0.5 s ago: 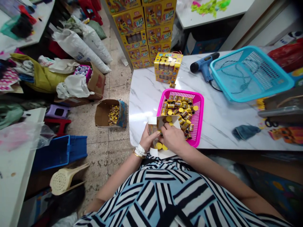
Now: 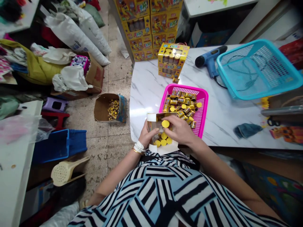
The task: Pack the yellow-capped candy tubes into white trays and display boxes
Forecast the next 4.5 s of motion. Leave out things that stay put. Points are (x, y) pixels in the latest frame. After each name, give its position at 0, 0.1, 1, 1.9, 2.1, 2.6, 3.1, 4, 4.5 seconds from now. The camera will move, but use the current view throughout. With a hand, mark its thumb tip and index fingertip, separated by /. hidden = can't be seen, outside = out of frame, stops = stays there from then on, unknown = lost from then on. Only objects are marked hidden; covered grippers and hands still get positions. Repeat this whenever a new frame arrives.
open yellow display box with white flaps: (161, 133) (160, 132) (160, 136) (159, 129) (160, 129) (160, 130) (160, 129) (158, 129) (153, 124)
yellow-capped candy tube: hidden hidden hidden hidden (178, 119) (166, 116) (164, 116) hidden hidden
yellow-capped candy tube: hidden hidden hidden hidden hidden hidden hidden (179, 125) (157, 131)
left hand: (159, 129)/(155, 120) (156, 129)/(153, 118) (159, 129)/(156, 119) (152, 123)/(151, 117) (155, 124)/(152, 117) (154, 124)/(152, 118) (155, 124)/(153, 120) (152, 124)/(152, 120) (144, 122)/(147, 119)
right hand: (165, 128)/(162, 121) (167, 128)/(162, 120) (160, 125)/(158, 123) (181, 126)/(179, 123) (176, 123)/(176, 117) (164, 119)/(168, 112) (167, 119)/(167, 114) (178, 126)/(178, 123) (154, 134)/(151, 127)

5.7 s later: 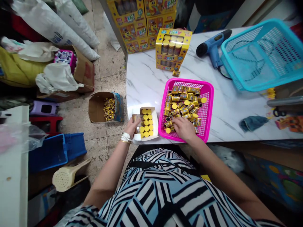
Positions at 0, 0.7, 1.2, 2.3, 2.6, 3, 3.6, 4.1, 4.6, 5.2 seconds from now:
yellow-capped candy tube: hidden hidden hidden hidden (166, 121) (162, 124) (142, 114) (142, 114) hidden hidden
right hand: (172, 124)/(169, 123) (160, 124)/(159, 120) (165, 127)/(161, 124) (149, 120)/(148, 116) (166, 121)/(167, 119) (161, 124)/(157, 117) (142, 117)/(143, 113) (141, 116)/(142, 116) (146, 116)/(145, 116) (156, 123)/(154, 117)

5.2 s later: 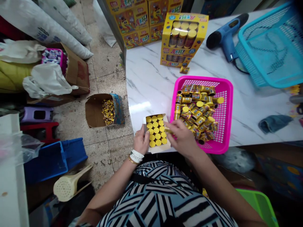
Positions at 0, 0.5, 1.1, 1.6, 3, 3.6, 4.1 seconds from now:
yellow-capped candy tube: (168, 130) (165, 133) (160, 125) (165, 123) hidden hidden hidden
left hand: (148, 131)/(144, 123) (147, 132)/(144, 123) (144, 131)/(143, 124) (145, 133)/(144, 126) (150, 134)/(148, 130) (151, 134)/(148, 128) (139, 133)/(139, 130)
right hand: (169, 132)/(165, 124) (164, 136)/(159, 129) (160, 127)/(158, 120) (166, 123)/(166, 119) (164, 131)/(165, 125) (186, 120)/(186, 112) (174, 133)/(170, 126)

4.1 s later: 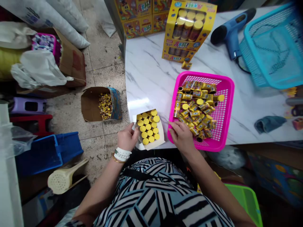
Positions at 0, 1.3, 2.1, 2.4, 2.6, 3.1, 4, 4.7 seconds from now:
open yellow display box with white flaps: (149, 129) (155, 126) (156, 124) (157, 125) stops
yellow-capped candy tube: hidden hidden hidden (173, 126) (166, 128) hidden hidden hidden
left hand: (137, 128)/(136, 125) (146, 122)/(145, 118) (146, 122)/(145, 117) (147, 122)/(146, 118) stops
right hand: (172, 130)/(168, 123) (183, 119)/(185, 110) (186, 110)/(186, 105) (177, 128)/(178, 121) (167, 132)/(169, 128) (181, 121)/(180, 115) (181, 123)/(183, 127) (162, 133)/(160, 125)

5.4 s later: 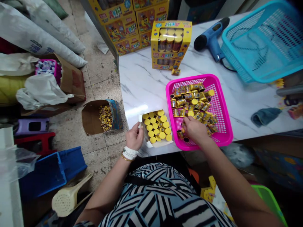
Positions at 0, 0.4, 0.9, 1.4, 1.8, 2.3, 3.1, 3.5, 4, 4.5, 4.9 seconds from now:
open yellow display box with white flaps: (156, 128) (155, 122) (154, 122) (154, 122) (155, 122) (154, 122) (155, 122) (154, 121) (154, 122) (150, 122) (149, 123)
yellow-capped candy tube: hidden (186, 128) (157, 128) hidden hidden hidden hidden hidden hidden hidden hidden
yellow-capped candy tube: hidden hidden hidden hidden (175, 113) (166, 115) hidden hidden hidden hidden hidden
yellow-capped candy tube: hidden hidden hidden hidden hidden hidden hidden hidden (178, 104) (166, 106) (159, 105)
left hand: (143, 127)/(143, 124) (145, 122)/(143, 116) (144, 122)/(143, 117) (144, 122)/(143, 117) (144, 122)/(142, 116) (144, 122)/(142, 117) (144, 122)/(142, 117) (144, 122)/(142, 117) (144, 122)/(142, 117) (144, 121)/(141, 111) (151, 115)/(149, 108)
right hand: (185, 125)/(184, 122) (187, 130)/(188, 126) (156, 131)/(157, 125) (153, 128)/(156, 128) (168, 115)/(171, 109) (166, 116)/(166, 112) (171, 111)/(173, 103) (170, 110)/(170, 106) (176, 104)/(174, 96) (162, 107)/(162, 100) (157, 105)/(157, 100)

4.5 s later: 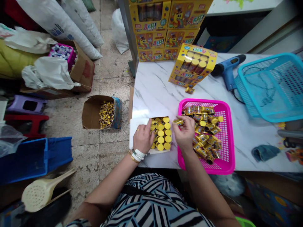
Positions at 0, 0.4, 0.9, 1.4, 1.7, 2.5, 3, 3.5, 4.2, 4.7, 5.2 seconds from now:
yellow-capped candy tube: (178, 122) (172, 120) (159, 118) (159, 119) (170, 121) hidden hidden hidden hidden hidden hidden
yellow-capped candy tube: hidden hidden hidden hidden hidden hidden (189, 134) (157, 122) hidden hidden hidden
yellow-capped candy tube: hidden hidden hidden hidden hidden hidden hidden hidden (185, 133) (159, 146) hidden
left hand: (152, 131)/(151, 120) (161, 128)/(159, 120) (160, 129)/(158, 123) (158, 127)/(156, 121) (156, 125)/(156, 123) (161, 128)/(155, 124) (160, 130)/(159, 123) (147, 132)/(137, 122) (157, 134)/(154, 127) stops
right hand: (174, 122)/(176, 116) (170, 120)/(171, 115) (164, 121)/(162, 116) (163, 121)/(161, 117) (172, 123)/(174, 121) (183, 137)/(185, 126) (184, 136)/(187, 132) (156, 124)/(156, 119) (183, 135)/(184, 130) (159, 150)/(156, 144) (197, 138)/(199, 137)

